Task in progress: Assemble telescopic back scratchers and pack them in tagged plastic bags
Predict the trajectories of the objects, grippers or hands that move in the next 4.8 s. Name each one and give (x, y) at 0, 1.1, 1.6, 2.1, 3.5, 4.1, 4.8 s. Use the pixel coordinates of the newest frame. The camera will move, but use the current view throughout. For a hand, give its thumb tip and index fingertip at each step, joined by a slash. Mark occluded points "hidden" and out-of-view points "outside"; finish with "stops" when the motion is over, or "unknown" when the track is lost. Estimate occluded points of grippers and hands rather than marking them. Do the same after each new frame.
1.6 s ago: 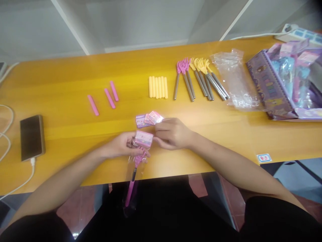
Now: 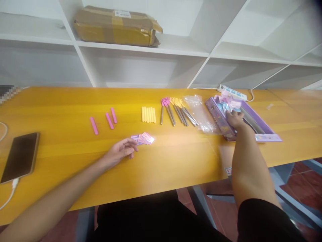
pink-claw telescopic back scratcher: (171, 112) hidden (171, 111) (193, 85) (155, 110) (155, 114) (154, 115)
pink handle sleeve: (94, 126) (94, 126) (94, 125) (105, 126) (133, 131) stops
left hand: (134, 149)/(137, 145) (133, 149)/(136, 148) (105, 127)/(103, 123) (108, 127)/(110, 125) (135, 126)/(139, 123) (133, 130)/(140, 121) (134, 130)/(140, 121)
right hand: (221, 110)/(225, 107) (162, 106)/(166, 106) (164, 108)/(168, 108) (184, 83)/(186, 90) (162, 115)/(165, 118) (161, 115)/(164, 119) (160, 118)/(162, 121)

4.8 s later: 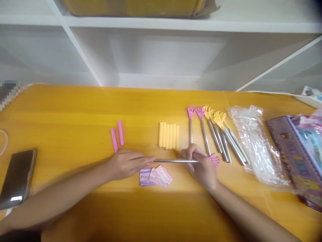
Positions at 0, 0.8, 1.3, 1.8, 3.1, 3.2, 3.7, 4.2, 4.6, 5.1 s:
pink-claw telescopic back scratcher: (180, 161) (174, 168) (166, 165) (163, 160) (148, 133) (150, 137) (149, 137) (181, 75) (190, 72) (186, 72)
pink handle sleeve: (144, 160) (142, 165) (145, 163) (143, 158) (112, 145) (116, 149) (60, 112) (7, 77) outside (9, 80)
left hand: (145, 165)/(156, 158) (144, 170)/(153, 163) (149, 169)/(155, 164) (146, 165)/(152, 159) (123, 142)/(128, 133) (129, 142)/(133, 134) (130, 141)/(136, 135) (20, 72)/(25, 72) (4, 69)/(11, 72) (27, 81)/(26, 73)
right hand: (188, 152)/(191, 160) (183, 158)/(180, 168) (165, 158)/(167, 166) (175, 152)/(165, 159) (184, 142)/(172, 137) (184, 142)/(174, 138) (183, 141)/(180, 143) outside outside outside

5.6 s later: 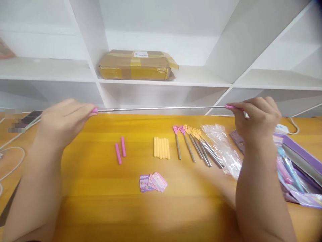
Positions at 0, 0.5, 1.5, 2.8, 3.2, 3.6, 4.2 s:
pink-claw telescopic back scratcher: (162, 108) (151, 131) (152, 135) (171, 105) (172, 106) (174, 105) (151, 129)
pink handle sleeve: (92, 111) hidden hidden (84, 109) (86, 111) (84, 109) (136, 130)
left hand: (93, 112)/(100, 110) (135, 135)/(141, 137) (128, 138)/(147, 133) (88, 108)/(90, 105) (91, 110)/(90, 108) (89, 108)/(89, 106) (141, 133)/(143, 132)
right hand: (226, 105)/(226, 105) (167, 129)/(162, 129) (167, 134)/(166, 133) (254, 98)/(257, 102) (249, 101)/(253, 102) (254, 100)/(259, 101) (161, 132)/(163, 131)

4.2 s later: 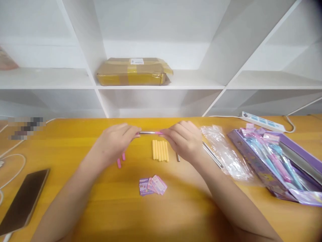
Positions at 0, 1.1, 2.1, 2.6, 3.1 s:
pink-claw telescopic back scratcher: (148, 132) (147, 110) (164, 108) (168, 108) (168, 109)
pink handle sleeve: (134, 134) (81, 110) (84, 112) stops
left hand: (138, 137)/(141, 136) (90, 114)/(88, 112) (86, 111)/(85, 109) (85, 115)/(86, 113) (81, 116)/(83, 112)
right hand: (158, 135)/(160, 134) (207, 112)/(208, 117) (239, 107)/(242, 107) (251, 104)/(254, 103) (248, 102)/(252, 106)

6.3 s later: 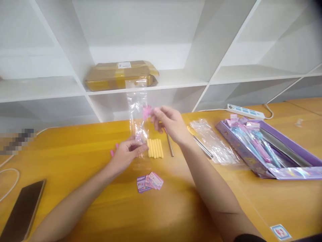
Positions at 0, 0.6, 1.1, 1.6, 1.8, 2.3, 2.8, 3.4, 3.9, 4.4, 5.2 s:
pink-claw telescopic back scratcher: (141, 128) (155, 110) (139, 136) (140, 130) (143, 126) (146, 123) (145, 126) (134, 131) (127, 129) (124, 129) (118, 130)
pink handle sleeve: (136, 140) (145, 126) (156, 137) (159, 132) (160, 129) (160, 128) (161, 126) (151, 132) (144, 135) (140, 135) (135, 134)
clear plastic bag: (137, 118) (124, 113) (65, 101) (76, 114) (73, 129) (80, 131) (80, 131) (72, 122) (72, 111) (78, 114) (106, 129)
left hand: (147, 146)/(144, 150) (138, 136)/(137, 140) (104, 122)/(105, 129) (93, 118)/(99, 125) (103, 120)/(104, 121) (113, 125)/(110, 128) (116, 127)/(115, 128) (126, 131)/(124, 131) (115, 125)/(115, 126) (118, 125)/(117, 127) (135, 137)/(135, 138)
right hand: (152, 109)/(152, 118) (151, 115)/(148, 119) (145, 138)/(141, 137) (149, 131)/(146, 130) (151, 128)/(147, 127) (155, 124)/(149, 124) (151, 128)/(148, 128) (146, 135)/(146, 124) (156, 144)/(159, 150) (151, 142)/(157, 148) (145, 138)/(149, 139)

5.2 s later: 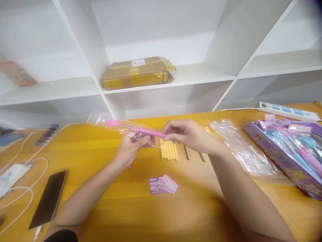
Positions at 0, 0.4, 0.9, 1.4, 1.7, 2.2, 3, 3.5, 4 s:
pink-claw telescopic back scratcher: (132, 128) (132, 129) (127, 129) (129, 131) (121, 132) (123, 127) (126, 129) (125, 131) (125, 132)
pink handle sleeve: (149, 132) (149, 132) (144, 130) (147, 135) (138, 138) (135, 132) (141, 137) stops
clear plastic bag: (121, 127) (120, 127) (114, 127) (114, 128) (115, 129) (121, 125) (119, 125) (118, 127) (116, 127)
left hand: (150, 137)/(149, 137) (149, 135)/(150, 138) (142, 130)/(144, 134) (146, 134)/(148, 134) (152, 138)/(153, 140) (149, 133)/(147, 134) (152, 138)/(154, 144) (160, 146)/(156, 149) (160, 148)/(156, 149)
right hand: (161, 138)/(164, 139) (160, 139)/(163, 140) (160, 135)/(163, 136) (160, 140)/(161, 139) (152, 144)/(158, 139) (164, 147)/(156, 134) (155, 142)/(155, 142) (154, 143)/(155, 142) (153, 145)/(168, 145)

